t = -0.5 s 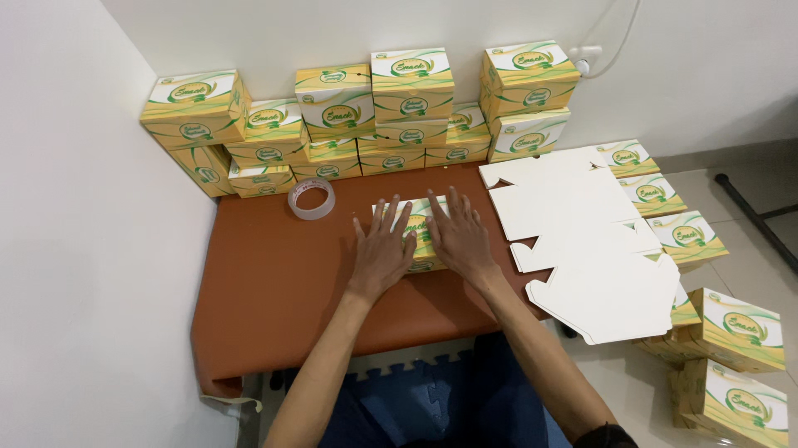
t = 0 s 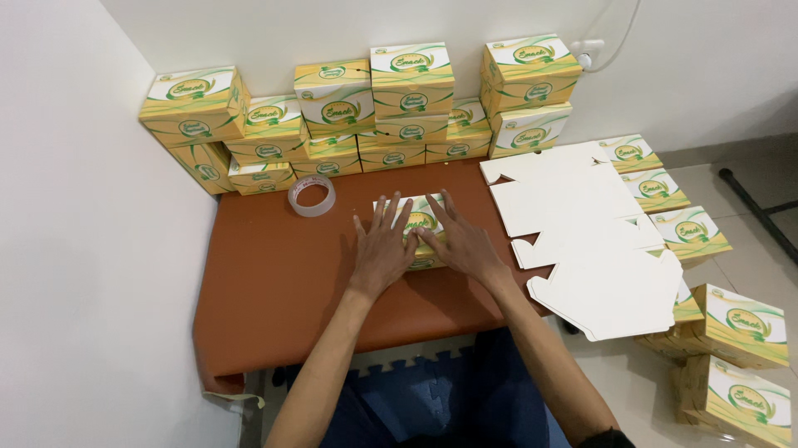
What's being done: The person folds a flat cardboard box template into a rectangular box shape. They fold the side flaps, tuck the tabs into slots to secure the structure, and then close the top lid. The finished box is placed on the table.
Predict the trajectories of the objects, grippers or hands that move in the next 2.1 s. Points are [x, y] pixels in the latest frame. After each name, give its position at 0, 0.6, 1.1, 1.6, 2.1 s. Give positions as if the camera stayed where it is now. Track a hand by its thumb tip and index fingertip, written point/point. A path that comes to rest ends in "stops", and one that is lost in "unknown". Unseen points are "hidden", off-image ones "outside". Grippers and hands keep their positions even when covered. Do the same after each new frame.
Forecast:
yellow and white snack box: [415, 229] [414, 230] [341, 247] [230, 243] [214, 225]
left hand: [413, 234]/[412, 203] [407, 224]/[386, 199] [349, 278]/[320, 246] [259, 270]/[216, 249] [254, 254]/[217, 226]
right hand: [420, 229]/[427, 197] [420, 258]/[443, 199] [366, 268]/[364, 214] [262, 237]/[262, 213] [241, 213]/[236, 194]

